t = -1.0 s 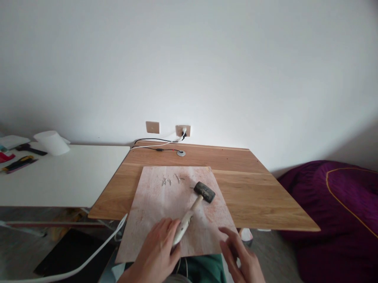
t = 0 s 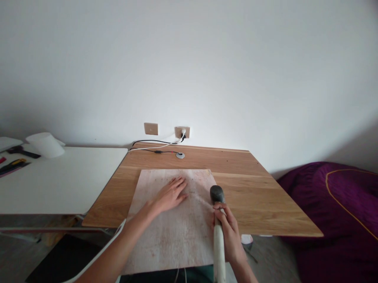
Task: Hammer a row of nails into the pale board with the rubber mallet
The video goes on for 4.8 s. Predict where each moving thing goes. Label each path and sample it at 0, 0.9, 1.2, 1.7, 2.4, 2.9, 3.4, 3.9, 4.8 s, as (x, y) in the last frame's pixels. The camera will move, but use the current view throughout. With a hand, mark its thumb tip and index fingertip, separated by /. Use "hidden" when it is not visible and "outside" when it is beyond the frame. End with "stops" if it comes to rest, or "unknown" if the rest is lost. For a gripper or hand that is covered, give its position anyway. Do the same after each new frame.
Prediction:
rubber mallet with pale handle: (219, 209) (219, 211) (219, 210) (221, 213) (222, 210) (223, 210) (216, 190) (217, 189) (216, 186)
single small metal nail: hidden hidden (178, 181) (166, 177) (201, 175) stops
left hand: (187, 195)/(188, 183) (201, 207)/(202, 210) (175, 184)/(179, 183) (166, 179)/(169, 177) (200, 178)/(203, 178) (200, 177)/(203, 177) (196, 178)/(201, 178) stops
right hand: (216, 208)/(214, 210) (214, 207)/(214, 211) (216, 208)/(213, 209) (217, 212)/(219, 214) (215, 206)/(223, 203) (213, 203)/(218, 201) (209, 184)/(212, 182) stops

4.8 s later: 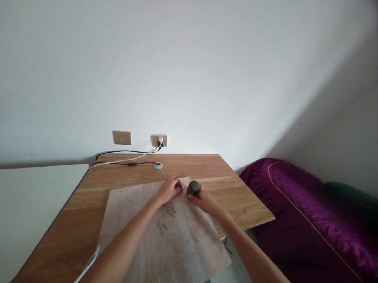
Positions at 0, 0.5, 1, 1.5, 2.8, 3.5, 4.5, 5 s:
rubber mallet with pale handle: (197, 195) (196, 185) (193, 187) (199, 199) (188, 211) (126, 213) (130, 212) (175, 207)
pale plywood board: (158, 231) (158, 231) (158, 231) (158, 231) (155, 235) (93, 232) (97, 234) (144, 225)
bunch of small metal nails: (165, 219) (165, 219) (165, 219) (165, 219) (165, 219) (84, 217) (91, 217) (142, 214)
left hand: (179, 190)/(180, 188) (177, 190)/(181, 190) (177, 190)/(182, 190) (181, 189)/(181, 188) (126, 251)/(133, 230) (28, 236)/(34, 227) (12, 253)/(0, 247) (82, 246)/(83, 236)
right hand: (189, 196)/(193, 190) (187, 185)/(191, 181) (185, 187)/(189, 184) (193, 197)/(194, 190) (191, 222)/(189, 205) (129, 222)/(134, 204) (137, 231)/(132, 218) (184, 225)/(177, 213)

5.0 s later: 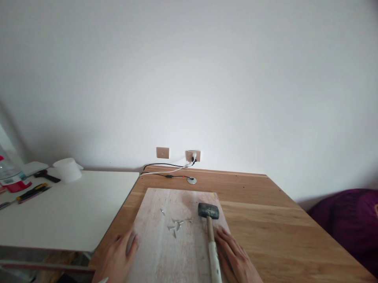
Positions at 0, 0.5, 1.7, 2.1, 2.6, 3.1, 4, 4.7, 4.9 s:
rubber mallet with pale handle: (210, 228) (235, 241) (252, 244) (250, 231) (248, 229) (245, 232) (246, 231) (247, 215) (245, 215)
pale plywood board: (178, 237) (198, 249) (201, 249) stops
bunch of small metal nails: (178, 225) (202, 244) stops
left hand: (133, 238)/(134, 230) (151, 251)/(154, 241) (218, 224)/(219, 226) (221, 207)/(226, 206) (221, 210)/(225, 210) (224, 209)/(227, 209) (222, 212)/(227, 212) (222, 213)/(229, 208) (222, 212)/(229, 206)
right hand: (221, 252)/(212, 235) (253, 269)/(241, 254) (253, 248)/(251, 249) (245, 231)/(246, 238) (242, 224)/(245, 236) (243, 230)/(238, 230) (242, 227)/(238, 230) (241, 211)/(241, 220) (238, 212)/(237, 217)

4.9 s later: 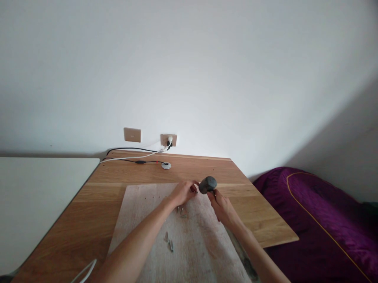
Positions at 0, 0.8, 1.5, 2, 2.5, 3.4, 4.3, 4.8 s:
rubber mallet with pale handle: (214, 195) (214, 197) (212, 197) (212, 196) (214, 193) (211, 199) (209, 200) (209, 201)
right hand: (209, 193)/(207, 198) (210, 194)/(209, 201) (208, 195)/(206, 201) (209, 196)/(206, 201) (210, 194)/(206, 198) (207, 201)/(203, 199) stops

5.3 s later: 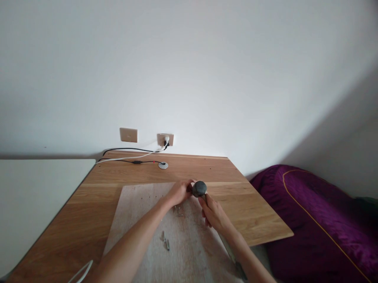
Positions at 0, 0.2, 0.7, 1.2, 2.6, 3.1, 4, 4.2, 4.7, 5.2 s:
rubber mallet with pale handle: (205, 200) (210, 195) (207, 197) (206, 197) (205, 198) (206, 199) (204, 199) (207, 196) (212, 196) (208, 192)
pale plywood board: (169, 233) (169, 233) (169, 233) (169, 233) (169, 233) (169, 233) (169, 233) (169, 233) (169, 233) (170, 224)
bunch of small metal nails: (171, 230) (171, 230) (171, 230) (171, 230) (171, 230) (171, 230) (171, 230) (171, 230) (171, 230) (170, 222)
left hand: (190, 194)/(198, 186) (191, 194)/(196, 188) (192, 195)/(198, 185) (191, 194)/(198, 185) (189, 194)/(197, 187) (189, 194)/(198, 186) (189, 194)/(197, 186) (190, 194)/(198, 186) (192, 194)/(197, 186) (189, 189)/(196, 179)
right hand: (199, 198)/(200, 204) (201, 191)/(204, 199) (199, 194)/(202, 201) (199, 194)/(202, 201) (199, 195)/(202, 203) (199, 196)/(201, 202) (198, 194)/(199, 201) (201, 193)/(201, 199) (207, 195)/(208, 197) (203, 192)/(208, 201)

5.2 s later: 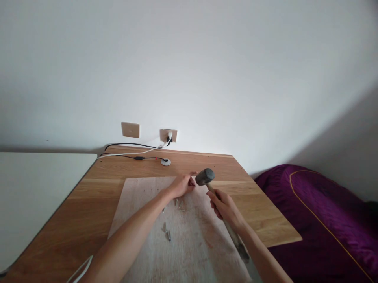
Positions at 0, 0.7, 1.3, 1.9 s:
rubber mallet with pale handle: (212, 191) (205, 180) (207, 178) (208, 178)
pale plywood board: (172, 223) (170, 209) stops
bunch of small metal nails: (172, 221) (173, 206) stops
single small metal nail: (194, 185) (191, 175) stops
left hand: (192, 187)/(198, 177) (191, 178)/(195, 167) stops
right hand: (206, 191)/(211, 200) (200, 181)/(205, 187) (201, 179)/(208, 184) (205, 178)/(208, 186)

